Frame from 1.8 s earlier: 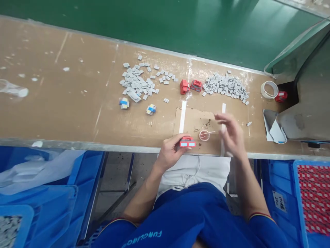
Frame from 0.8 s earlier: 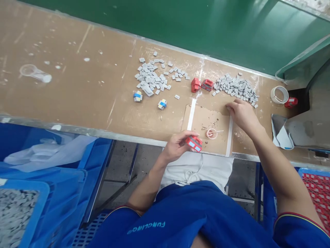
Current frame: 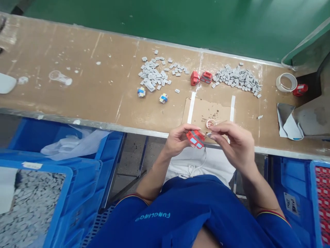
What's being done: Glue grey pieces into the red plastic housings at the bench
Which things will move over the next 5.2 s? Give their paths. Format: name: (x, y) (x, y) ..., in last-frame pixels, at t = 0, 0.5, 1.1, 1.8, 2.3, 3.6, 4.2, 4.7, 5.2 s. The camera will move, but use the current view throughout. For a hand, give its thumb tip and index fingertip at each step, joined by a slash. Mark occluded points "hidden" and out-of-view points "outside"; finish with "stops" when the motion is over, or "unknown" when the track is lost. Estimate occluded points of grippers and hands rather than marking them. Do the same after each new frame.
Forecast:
red plastic housing: (196, 138) (202, 143) (199, 141) (197, 154) (194, 152) (196, 152) outside hidden hidden
red plastic housing: (195, 79) (195, 79) (195, 79) (195, 79) (195, 79) (195, 79) (196, 79) (189, 98) (189, 113)
small grey plastic piece: (209, 135) (209, 142) (203, 141) (199, 153) (196, 151) (199, 150) hidden hidden hidden
left hand: (198, 145)/(199, 131) (206, 149)/(208, 135) (202, 145)/(206, 134) (200, 156)/(206, 148) (196, 155)/(204, 147) (199, 154)/(203, 146) (203, 85)/(200, 73) (201, 87)/(200, 91) (197, 117)/(194, 109)
right hand: (212, 132)/(210, 132) (211, 141)/(210, 144) (208, 144)/(201, 145) (205, 151)/(205, 158) (202, 154)/(198, 155) (203, 155)/(203, 160) outside outside (282, 147)/(279, 148)

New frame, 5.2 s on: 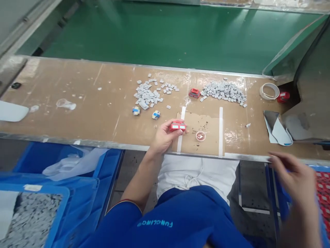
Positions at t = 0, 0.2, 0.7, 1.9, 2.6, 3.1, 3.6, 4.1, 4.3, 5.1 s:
red plastic housing: (178, 127) (179, 136) (183, 144) (185, 144) (181, 144) (183, 149) (191, 152) (190, 153) (189, 151) (189, 164)
small grey plastic piece: hidden hidden hidden hidden hidden (197, 148) (197, 148) (194, 150) (193, 149) (192, 158)
left hand: (184, 132)/(183, 123) (184, 142)/(185, 132) (187, 150)/(189, 139) (189, 148)/(188, 142) (186, 148)/(187, 137) (186, 152)/(190, 140) (194, 156)/(197, 143) (194, 155)/(197, 146) (193, 154)/(196, 145) (192, 170)/(198, 153)
right hand: (270, 155)/(268, 155) (211, 141)/(212, 132) (206, 132)/(208, 135) (205, 138)/(205, 138) (208, 98)/(206, 99) (196, 147)/(194, 146) (199, 148)/(197, 148) (198, 152)/(194, 157) (197, 153)/(190, 153) (196, 165)/(192, 163)

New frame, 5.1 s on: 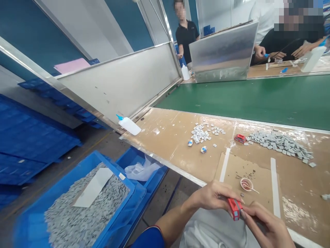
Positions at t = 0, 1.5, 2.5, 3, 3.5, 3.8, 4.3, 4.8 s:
red plastic housing: (235, 209) (229, 216) outside hidden hidden hidden hidden hidden
red plastic housing: (240, 138) (240, 138) (244, 138) (235, 153) (225, 172) (228, 183) (228, 186) (229, 189)
thin glue applicator stick: (251, 188) (251, 188) (251, 188) (251, 188) (251, 188) (254, 188) (253, 181) (240, 187)
small grey plastic piece: (238, 205) (233, 216) outside hidden hidden hidden hidden hidden
left hand: (238, 219)/(245, 203) (230, 214)/(240, 215) (248, 146)/(248, 139) unknown
right hand: (242, 216)/(237, 212) (239, 220)/(241, 230) unknown

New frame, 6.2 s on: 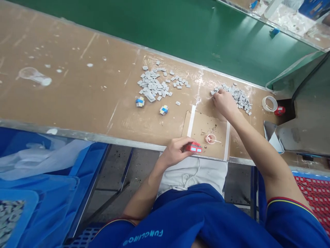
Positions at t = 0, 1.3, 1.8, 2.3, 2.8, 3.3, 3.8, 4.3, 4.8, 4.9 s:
red plastic housing: (194, 147) (202, 153) (204, 155) (204, 154) (202, 164) (200, 160) (198, 160) (194, 158) (203, 159) (206, 161)
small grey plastic piece: hidden (208, 151) (208, 154) (206, 152) (205, 162) (204, 159) (200, 159) (197, 156) (206, 158) (209, 160)
left hand: (198, 152)/(197, 146) (204, 153)/(208, 146) (206, 160)/(214, 149) (206, 158)/(211, 145) (204, 166)/(213, 156) (203, 166)/(209, 155) (202, 164)/(204, 155) (200, 165)/(199, 155) (205, 165)/(206, 154) (211, 166)/(209, 152)
right hand: (215, 99)/(211, 101) (212, 152)/(209, 158) (212, 155)/(209, 155) (213, 154)/(209, 161) (209, 164)/(206, 166) (207, 164)/(202, 163) (203, 164)/(199, 165) (197, 163)/(196, 162) (203, 167)/(206, 166) (208, 167)/(210, 168)

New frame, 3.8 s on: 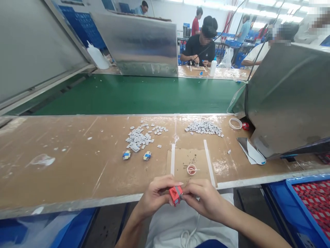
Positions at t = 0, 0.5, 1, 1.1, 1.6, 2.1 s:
red plastic housing: (176, 195) (177, 194) (179, 191) (179, 192) (200, 187) (271, 191)
small grey plastic piece: (178, 192) (179, 191) (181, 189) (182, 189) (205, 187) hidden
left hand: (179, 197)/(183, 187) (179, 199)/(181, 190) (178, 196)/(183, 185) (181, 194)/(184, 182) (201, 192)/(206, 176) (276, 192)/(267, 188)
right hand: (182, 198)/(180, 200) (182, 201)/(181, 199) (180, 200)/(185, 199) (181, 197)/(186, 199) (210, 193)/(206, 198) (284, 192)/(285, 207)

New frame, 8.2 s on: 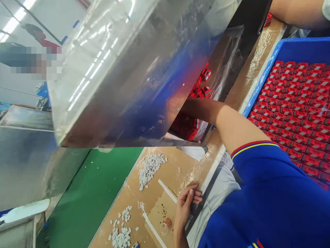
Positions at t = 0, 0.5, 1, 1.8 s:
handful of red plastic housings: hidden hidden (262, 217) (134, 222)
left hand: (193, 190)/(198, 187) (195, 195)/(200, 189) outside outside/(143, 246)

